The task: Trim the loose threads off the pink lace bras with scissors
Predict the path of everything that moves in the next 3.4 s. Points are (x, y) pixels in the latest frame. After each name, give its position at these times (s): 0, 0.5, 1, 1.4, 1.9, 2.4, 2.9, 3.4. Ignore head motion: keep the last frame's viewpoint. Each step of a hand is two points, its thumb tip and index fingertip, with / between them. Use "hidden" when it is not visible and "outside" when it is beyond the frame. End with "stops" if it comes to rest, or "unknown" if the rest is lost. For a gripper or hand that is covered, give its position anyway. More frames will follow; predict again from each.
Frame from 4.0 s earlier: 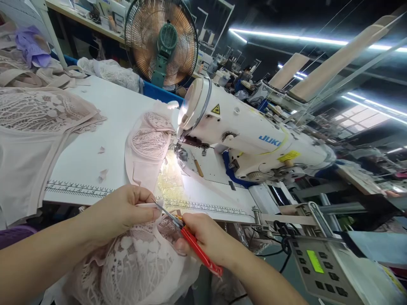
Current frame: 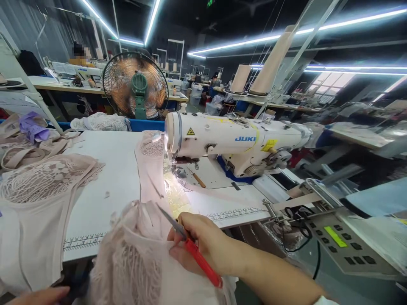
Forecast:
scissors with red and orange handles: (187, 241) (184, 281) (156, 224) (153, 212) (149, 214) (145, 220) (183, 227) (170, 257)
pink lace bra: (143, 258) outside (149, 302) (159, 297) (162, 296) (162, 301) outside outside
right hand: (170, 260)/(184, 242) (178, 294)/(190, 270) (163, 245)/(173, 231) (162, 237)/(169, 225) (161, 238)/(169, 225) (159, 242)/(165, 228) (171, 266)/(178, 241) (161, 297)/(182, 270)

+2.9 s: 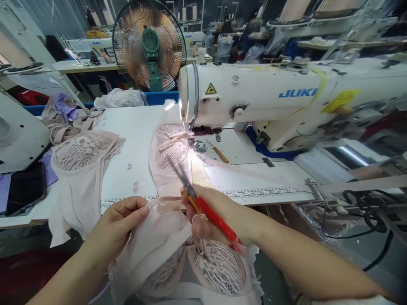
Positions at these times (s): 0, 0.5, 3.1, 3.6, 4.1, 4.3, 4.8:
scissors with red and orange handles: (196, 200) (182, 225) (202, 227) (215, 240) (215, 248) (218, 251) (229, 230)
pink lace bra: (169, 258) (160, 258) (165, 264) (157, 282) (158, 278) (158, 278) (164, 268)
left hand: (150, 207)/(148, 215) (150, 205)/(146, 218) (100, 223)/(103, 220) (102, 225)/(115, 229) (120, 220)/(116, 231) (128, 223)/(123, 228) (144, 208)/(140, 180)
right hand: (181, 233)/(190, 212) (172, 256)/(194, 237) (188, 241)/(191, 231) (196, 249)/(204, 244) (202, 259)/(196, 250) (206, 258)/(200, 252) (211, 257)/(216, 245)

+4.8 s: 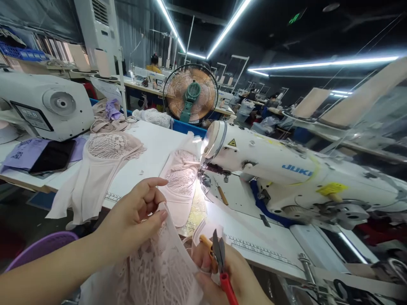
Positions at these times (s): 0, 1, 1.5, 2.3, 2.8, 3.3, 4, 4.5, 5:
scissors with red and orange handles: (220, 261) (225, 260) (250, 258) (205, 263) (209, 212) (201, 228) (186, 227) (187, 231) (195, 242)
pink lace bra: (159, 267) (160, 273) (160, 283) (159, 275) (178, 272) (166, 272) (153, 293) (155, 284) (154, 258)
left hand: (162, 207)/(167, 184) (168, 218)/(161, 217) (156, 247)/(125, 239) (164, 210)/(167, 202) (179, 223)/(186, 221) (172, 220)/(174, 223) (171, 222)/(161, 241) (175, 222)/(170, 239) (148, 194)/(143, 189)
right hand: (197, 281)/(205, 271) (202, 278)/(212, 271) (221, 282)/(230, 272) (197, 267)/(201, 265) (183, 231)/(198, 224) (184, 228)/(188, 215) (175, 227)/(186, 219) (179, 223)/(185, 220) (171, 258)/(188, 241)

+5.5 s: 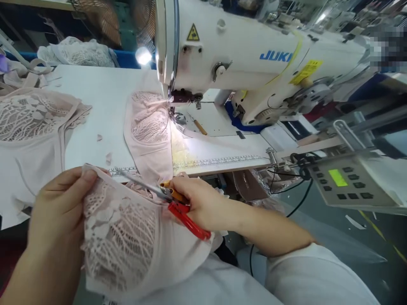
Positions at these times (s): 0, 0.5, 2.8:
scissors with red and orange handles: (170, 200) (241, 187) (212, 139)
pink lace bra: (137, 237) (157, 211) (133, 204)
left hand: (96, 176)/(93, 174) (106, 171)/(101, 174) unknown
right hand: (163, 219)/(176, 206) (233, 193)/(244, 195) (166, 208)/(169, 211)

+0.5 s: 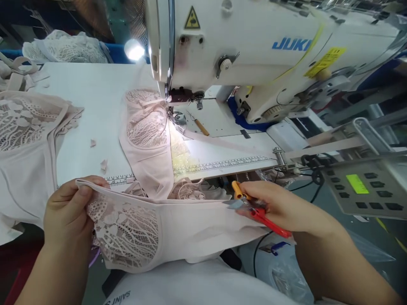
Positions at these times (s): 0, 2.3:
scissors with red and orange handles: (252, 207) (215, 146)
pink lace bra: (156, 230) (128, 225)
right hand: (240, 204)/(253, 207) (166, 229)/(169, 229)

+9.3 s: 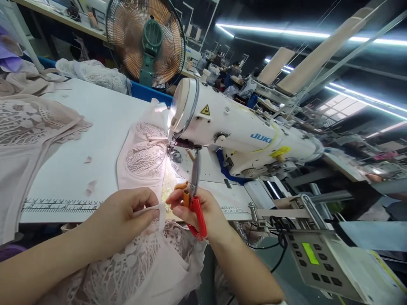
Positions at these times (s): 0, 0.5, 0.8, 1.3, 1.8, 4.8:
scissors with red and orange handles: (193, 197) (182, 199) (173, 214) (176, 230) (179, 233) (224, 241)
pink lace bra: (143, 264) (135, 274) (130, 276) (128, 276) (131, 278) (166, 257)
left hand: (162, 211)/(151, 219) (160, 213)/(144, 227) (154, 214)/(137, 227) (154, 224)/(144, 229) (155, 224)/(147, 230) unknown
right hand: (170, 214)/(172, 204) (148, 215)/(162, 205) (162, 246)/(167, 222) (165, 267)/(185, 237) (170, 267)/(186, 240) (211, 243)/(217, 242)

